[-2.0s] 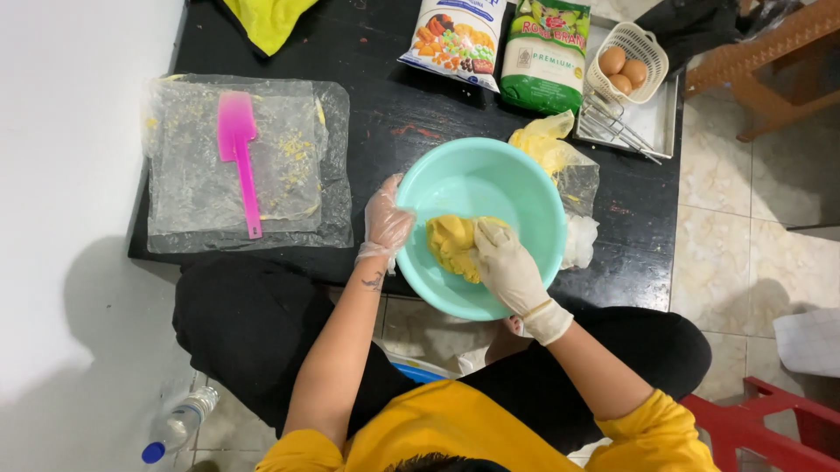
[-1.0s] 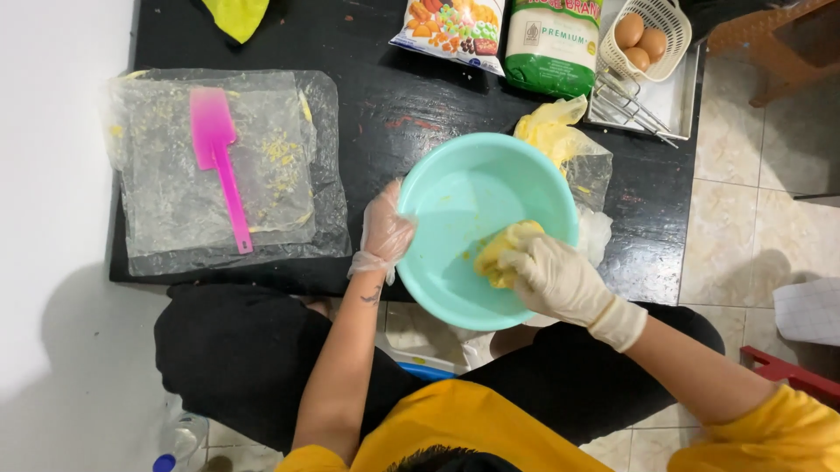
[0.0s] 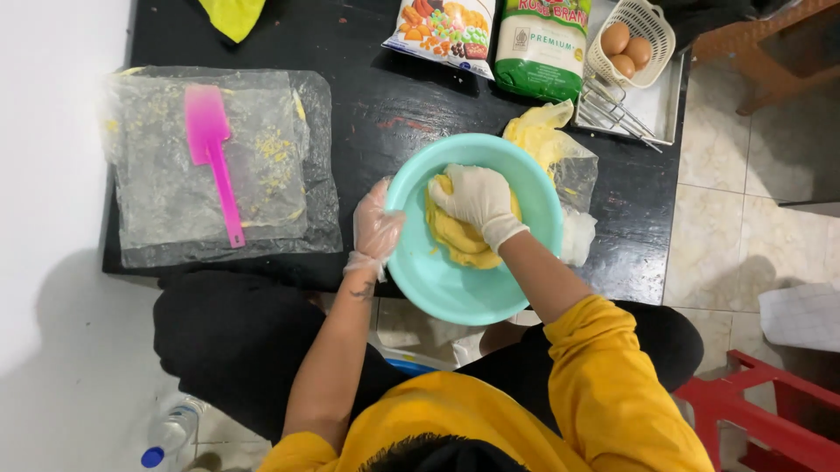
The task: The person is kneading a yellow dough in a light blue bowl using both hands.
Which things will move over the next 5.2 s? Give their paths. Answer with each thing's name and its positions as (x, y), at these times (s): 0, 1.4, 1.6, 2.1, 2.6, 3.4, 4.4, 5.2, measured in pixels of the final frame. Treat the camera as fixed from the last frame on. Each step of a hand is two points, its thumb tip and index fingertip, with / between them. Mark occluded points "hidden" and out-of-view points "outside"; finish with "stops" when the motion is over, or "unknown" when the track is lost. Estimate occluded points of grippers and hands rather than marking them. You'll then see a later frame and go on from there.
light blue plastic bowl: (474, 228) (463, 210) (468, 205) (466, 191) (464, 190) (481, 197) (474, 189) (463, 232)
yellow dough: (470, 223) (461, 220) (462, 209) (462, 226) (455, 200) (465, 207) (449, 204) (439, 223)
left hand: (402, 216)/(407, 185) (402, 207)/(370, 177) (398, 212)/(387, 168) (412, 238)/(385, 193) (422, 241)/(396, 197) (411, 203)/(400, 153) (419, 240)/(392, 195) (404, 194)/(374, 162)
right hand: (431, 188)/(457, 190) (506, 201)/(521, 181) (465, 164)/(483, 163) (455, 259)/(448, 213) (423, 222)/(419, 186) (502, 167)/(506, 160) (470, 235)/(449, 174) (482, 212)/(497, 196)

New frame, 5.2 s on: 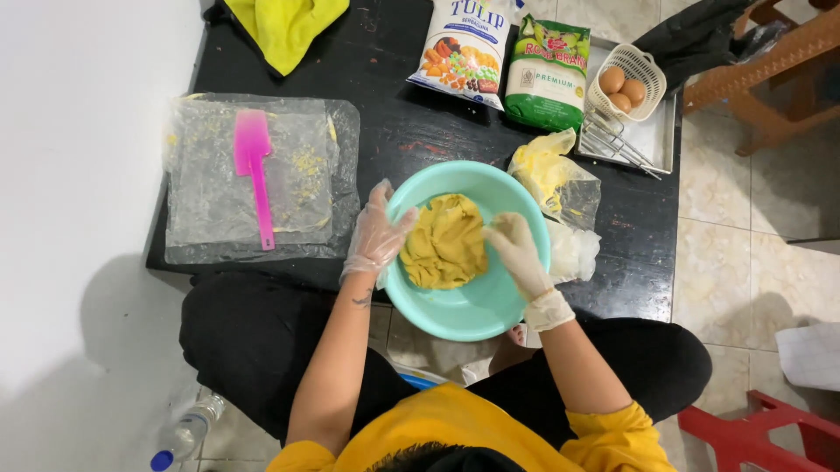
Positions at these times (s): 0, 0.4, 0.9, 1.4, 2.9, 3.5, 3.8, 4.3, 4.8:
light blue plastic bowl: (466, 249) (462, 248) (465, 251) (465, 245) (476, 208) (475, 249) (479, 253) (475, 246) (473, 240)
yellow dough: (444, 241) (437, 242) (434, 249) (433, 257) (451, 209) (456, 251) (454, 263) (499, 273) (469, 258)
left hand: (413, 213)/(387, 186) (401, 221)/(397, 191) (409, 210)/(405, 186) (401, 217)/(397, 195) (414, 222)/(395, 191) (422, 212)/(417, 192) stops
right hand: (483, 231)/(497, 218) (433, 188)/(448, 208) (457, 245)/(461, 221) (408, 251)/(410, 237) (442, 179)/(460, 175) (435, 192)/(441, 205) (423, 256)/(422, 227) (520, 283)/(498, 245) (455, 299)/(448, 241)

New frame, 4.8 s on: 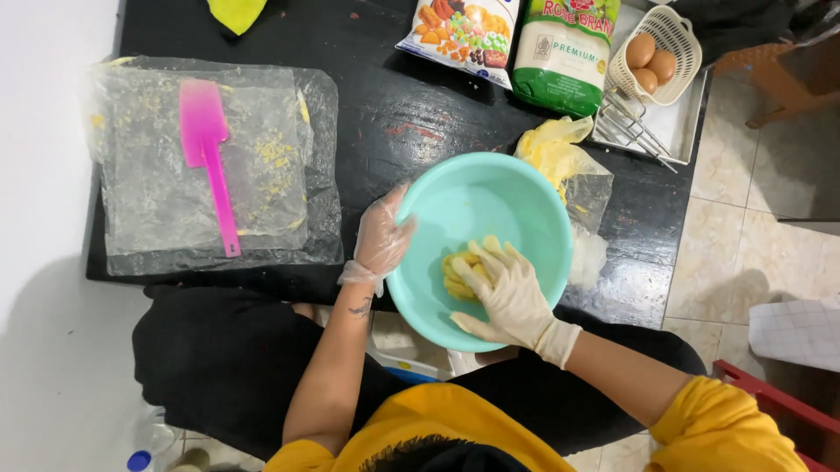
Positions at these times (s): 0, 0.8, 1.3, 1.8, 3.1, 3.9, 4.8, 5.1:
light blue plastic bowl: (479, 250) (482, 242) (493, 242) (482, 241) (488, 229) (474, 271) stops
yellow dough: (474, 271) (472, 249) (477, 242) (462, 279) (464, 241) (436, 290) (467, 307) (499, 270)
left hand: (419, 214)/(411, 182) (414, 220)/(404, 177) (435, 234)/(412, 196) (424, 267)/(393, 248) (412, 247)/(404, 179) (407, 241)/(417, 185) (404, 236)/(428, 186) (407, 246)/(429, 189)
right hand: (455, 316)/(453, 261) (426, 262)/(446, 194) (502, 199)/(500, 206) (453, 296)/(462, 260) (411, 251)/(427, 220) (407, 281)/(425, 256) (465, 343)/(448, 283) (489, 270)/(505, 230)

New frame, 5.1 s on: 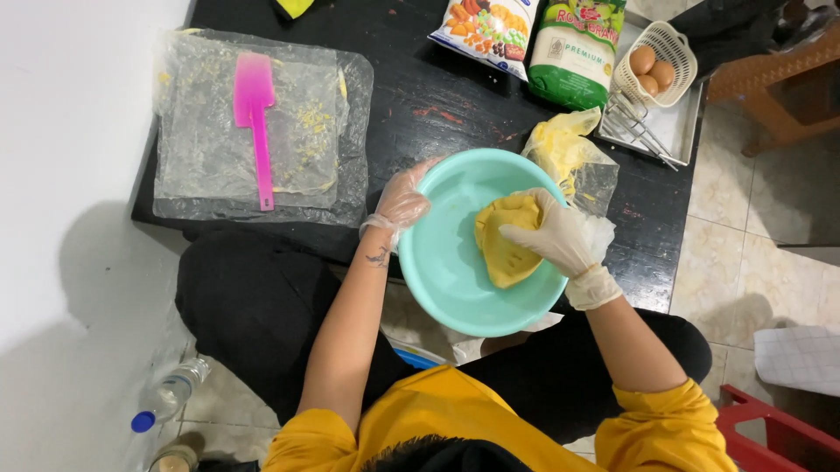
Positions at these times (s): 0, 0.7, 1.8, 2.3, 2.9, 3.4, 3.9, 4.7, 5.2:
light blue plastic bowl: (486, 243) (487, 222) (493, 231) (495, 232) (490, 237) (490, 223) (490, 234) (498, 216) (495, 214)
yellow dough: (509, 237) (480, 232) (479, 235) (480, 231) (492, 272) (479, 242) (478, 247) (482, 227) (472, 236)
left hand: (423, 210)/(447, 160) (419, 203)/(438, 153) (424, 209)/(438, 161) (425, 203)/(444, 161) (423, 204)/(446, 165) (426, 202)/(442, 162) (426, 215)/(440, 170) (434, 201)/(426, 169) (437, 202)/(427, 169)
right hand: (500, 235)/(516, 202) (484, 262)/(469, 220) (438, 196)/(470, 208) (458, 182)/(463, 194) (483, 274)/(510, 264) (445, 238)/(451, 214) (439, 213)/(456, 209) (475, 202)/(485, 183) (453, 252)/(467, 189)

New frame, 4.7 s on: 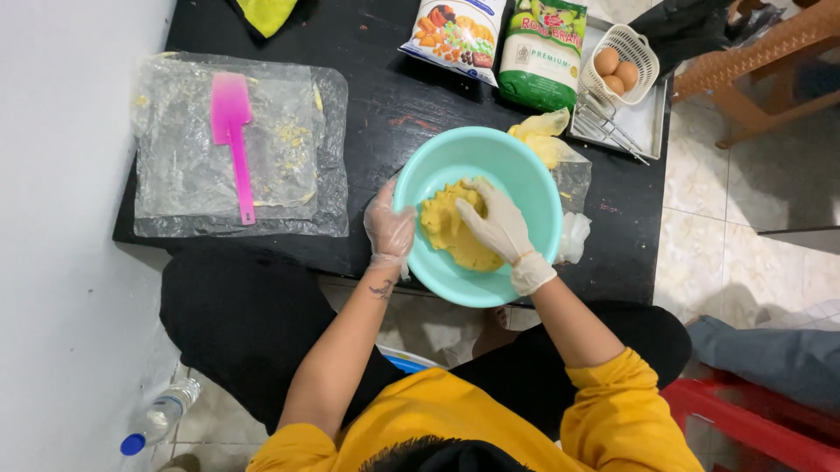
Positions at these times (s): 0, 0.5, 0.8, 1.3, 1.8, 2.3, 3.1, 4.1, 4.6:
light blue plastic bowl: (478, 216) (475, 214) (477, 210) (475, 206) (473, 204) (472, 201) (474, 200) (472, 203) (469, 211)
yellow dough: (462, 227) (453, 235) (467, 232) (491, 226) (476, 230) (465, 214) (472, 210) (458, 223) (445, 231)
left hand: (415, 206)/(406, 177) (418, 207)/(406, 176) (413, 211)/(406, 174) (409, 213)/(401, 173) (411, 216)/(404, 174) (412, 226)/(405, 180) (449, 266)/(406, 235) (407, 218)/(391, 184) (408, 214)/(393, 175)
right hand: (453, 203)/(462, 185) (436, 252)/(445, 191) (463, 233)/(465, 191) (487, 254)/(496, 205) (475, 266)/(449, 212) (434, 231)/(436, 190) (418, 239)/(419, 159) (478, 214)/(475, 221) (430, 238)/(435, 190)

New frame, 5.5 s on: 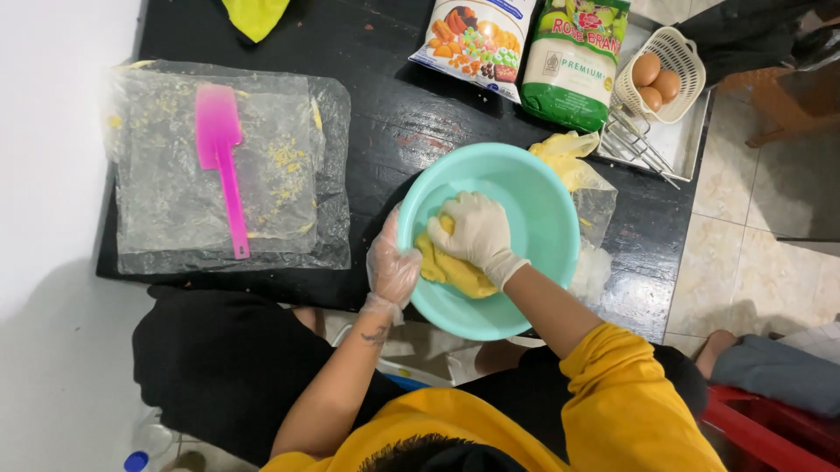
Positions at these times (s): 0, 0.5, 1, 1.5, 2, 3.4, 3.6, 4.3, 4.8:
yellow dough: (458, 256) (469, 280) (468, 269) (481, 272) (508, 263) (462, 248) (461, 285) (457, 263) (455, 258)
left hand: (413, 258)/(409, 203) (415, 239)/(411, 191) (417, 240)/(414, 188) (412, 237)/(410, 189) (419, 237)/(413, 189) (410, 222)/(410, 182) (408, 221)/(416, 183) (417, 235)/(410, 192) (415, 253)/(400, 222)
right hand: (429, 219)/(450, 220) (453, 314)/(460, 264) (427, 242)/(424, 203) (467, 284)/(477, 232) (491, 291)/(517, 229) (438, 241)/(459, 208) (452, 316)/(468, 268) (434, 264)/(445, 270) (416, 223)/(437, 216)

